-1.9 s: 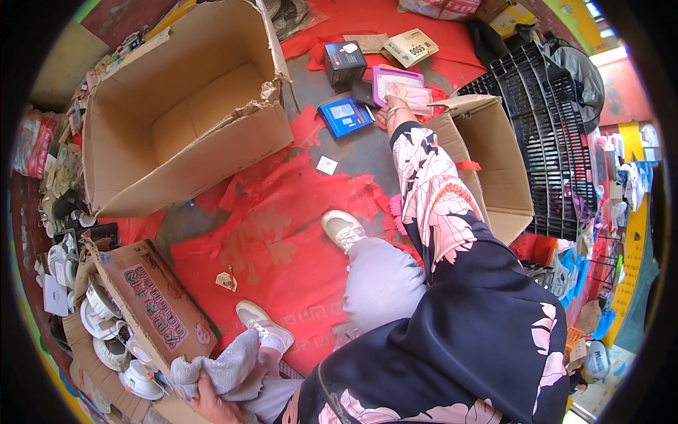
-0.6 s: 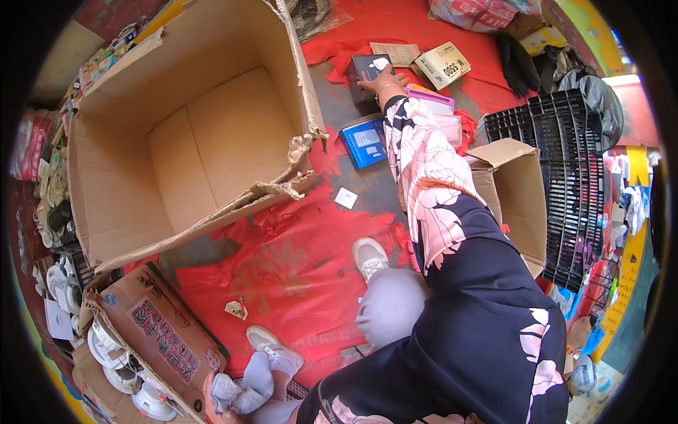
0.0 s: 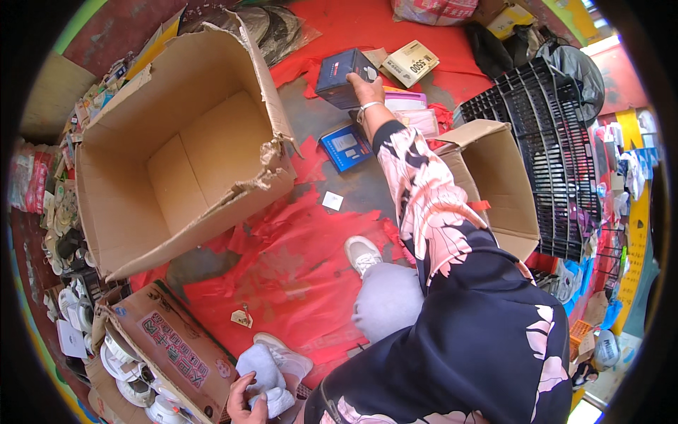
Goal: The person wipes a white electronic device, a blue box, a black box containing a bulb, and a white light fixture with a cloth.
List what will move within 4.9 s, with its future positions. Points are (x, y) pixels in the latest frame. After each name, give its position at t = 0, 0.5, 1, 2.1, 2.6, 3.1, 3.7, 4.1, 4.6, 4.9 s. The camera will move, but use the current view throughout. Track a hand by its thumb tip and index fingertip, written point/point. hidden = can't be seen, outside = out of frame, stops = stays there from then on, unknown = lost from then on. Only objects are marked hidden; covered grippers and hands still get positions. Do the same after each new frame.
black light bulb box: (344, 78) (331, 347) outside outside outside outside outside outside outside outside
grey cloth: (265, 379) (329, 416) outside outside outside outside outside outside outside outside
left hand: (256, 397)/(249, 378) outside/(300, 396) outside outside outside outside outside/(247, 423) outside outside outside/(265, 423)
right hand: (349, 77)/(372, 78) (396, 352)/(370, 271) outside outside outside outside outside outside outside outside

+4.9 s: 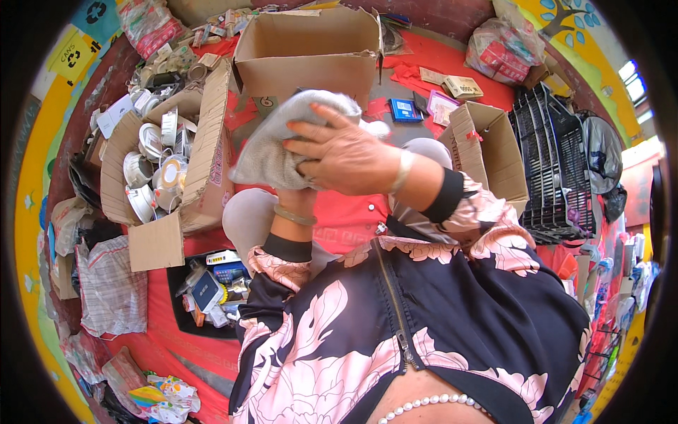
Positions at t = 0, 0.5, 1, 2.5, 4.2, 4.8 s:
black light bulb box: (287, 134) (292, 138) (302, 137) (277, 135) (327, 158) (336, 176)
grey cloth: (284, 143) (306, 107) (347, 111) (365, 140) (382, 118) (335, 150)
left hand: (266, 148)/(289, 128) (261, 140)/(281, 123) (249, 150)/(275, 126) (239, 157)/(269, 129) (319, 185)/(288, 127) (350, 195)/(323, 140)
right hand: (323, 174)/(310, 161) (321, 103)/(316, 89) (347, 85)/(331, 86) (361, 99)/(354, 101) (393, 81)/(375, 80) (324, 133)/(316, 119)

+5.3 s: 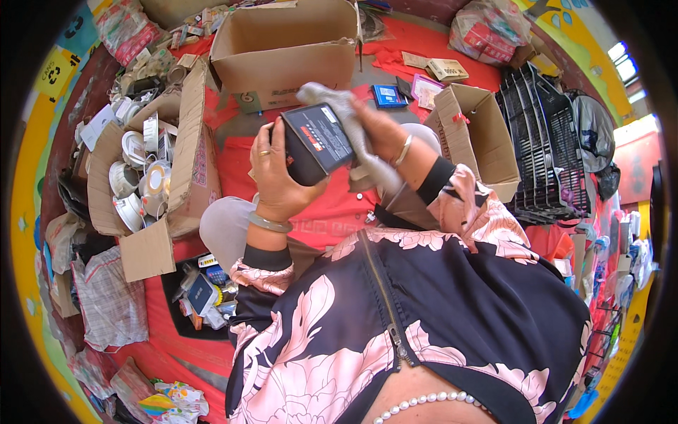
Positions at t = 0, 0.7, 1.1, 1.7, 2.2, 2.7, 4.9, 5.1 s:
black light bulb box: (316, 143) (311, 160) (302, 164) (309, 174) (296, 199) (297, 174) (309, 145) (312, 147)
grey cloth: (350, 127) (361, 199) (369, 105) (301, 125) (269, 139) (307, 104) (368, 176) (370, 177)
left hand: (321, 172)/(282, 120) (289, 164)/(294, 146) (313, 184)/(251, 143) (321, 203)/(266, 154) (327, 200)/(275, 151) (291, 179)/(259, 152) (264, 164)/(276, 142) (258, 163)/(271, 140)
right hand: (351, 97)/(329, 110) (340, 127)/(319, 134) (396, 84)/(363, 93) (316, 127)/(315, 127) (292, 176)/(278, 152) (307, 81)/(299, 90) (351, 173)/(341, 158) (337, 163)/(330, 152)

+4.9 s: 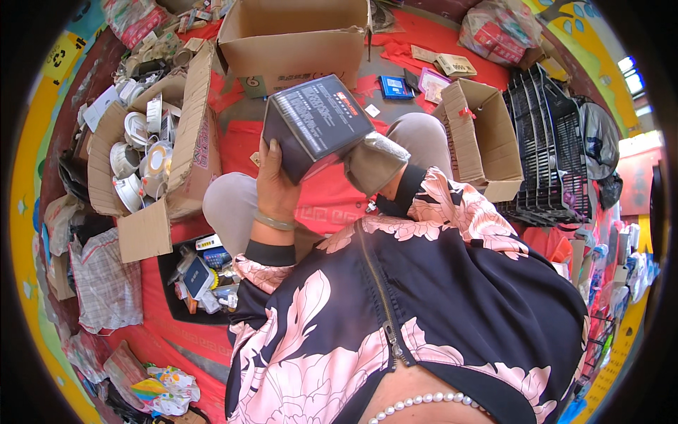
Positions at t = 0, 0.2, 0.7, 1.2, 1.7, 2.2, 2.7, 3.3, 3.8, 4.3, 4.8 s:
black light bulb box: (316, 127) (318, 130) (319, 131) (314, 132) (298, 159) (326, 114) (284, 131) (309, 101) (298, 135) (320, 90) (515, 111)
grey cloth: (373, 163) (376, 164) (376, 133) (370, 132) (268, 115) (280, 147) (299, 88) (302, 114) (371, 108) (390, 156) (495, 197)
left hand: (268, 143)/(282, 123) (263, 142)/(278, 120) (266, 143)/(293, 128) (267, 145)/(302, 127) (264, 145)/(299, 123) (306, 166)/(293, 137) (286, 150)/(257, 127) (334, 160)/(276, 118) (260, 153)/(275, 127) (269, 111)/(312, 78) (491, 129)/(491, 106)
right hand: (356, 159)/(347, 144) (343, 147)/(336, 136) (366, 91)/(348, 98) (365, 95)/(352, 98) (308, 151)/(285, 128) (307, 173)/(282, 162) (320, 72)/(323, 63) (288, 149)/(276, 133) (378, 86)/(370, 85) (368, 137)/(383, 84) (533, 177)/(540, 119)

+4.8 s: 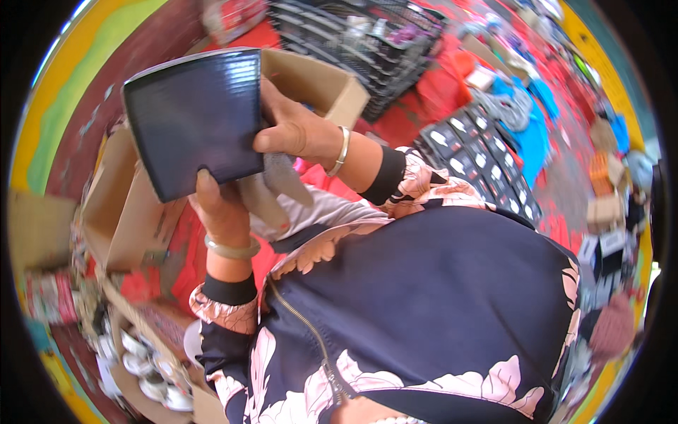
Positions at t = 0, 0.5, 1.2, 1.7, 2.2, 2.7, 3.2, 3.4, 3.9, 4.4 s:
black light bulb box: (196, 122) (369, 93) (347, 82) (498, 159) (504, 166) hidden hidden hidden hidden hidden
grey cloth: (273, 189) (341, 157) (320, 135) (244, 169) (185, 208) (173, 297) (224, 397) (249, 418) (244, 401) (227, 394)
left hand: (193, 176)/(198, 133) (328, 173)/(339, 149) (316, 157)/(317, 153) (221, 194)/(231, 171) (173, 237)/(172, 214) (171, 315)/(165, 301) (220, 423)/(218, 411) outside outside/(248, 416) (228, 410)/(231, 409)
right hand: (254, 148)/(242, 65) (405, 107)/(363, 102) (399, 96)/(360, 85) (505, 161)/(514, 163) (498, 164)/(516, 176) (391, 120)/(391, 116) (227, 250)/(226, 248) (294, 258)/(290, 256) (326, 260)/(323, 254) (329, 265)/(330, 259)

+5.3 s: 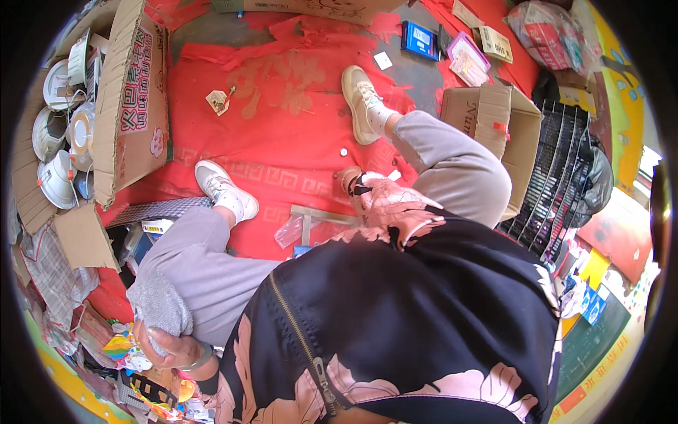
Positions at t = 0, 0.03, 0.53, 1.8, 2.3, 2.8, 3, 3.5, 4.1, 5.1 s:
grey cloth: (159, 303) (149, 304) (153, 300) (157, 306) (164, 307) (170, 307) (172, 308) (175, 319) (166, 299) (200, 360)
small round metal fittings: (343, 153) (343, 153) hidden hidden hidden (296, 130) (252, 102) (243, 116) (220, 156) (171, 397)
metal part with red wire: (232, 92) (232, 92) (232, 92) (232, 92) (232, 92) (232, 92) (232, 92) (223, 97) (193, 114) (117, 358)
left hand: (153, 327)/(146, 316) (146, 326)/(139, 315) (149, 327)/(140, 321) (143, 337)/(133, 327) unknown
right hand: (338, 181)/(343, 186) (336, 183)/(340, 188) (338, 147)/(346, 143) (339, 169)/(337, 163) (333, 179)/(331, 177) (286, 120)/(286, 126) (251, 106)/(256, 105) (250, 107)/(246, 94) (218, 83)/(195, 115) (102, 330)/(114, 346)

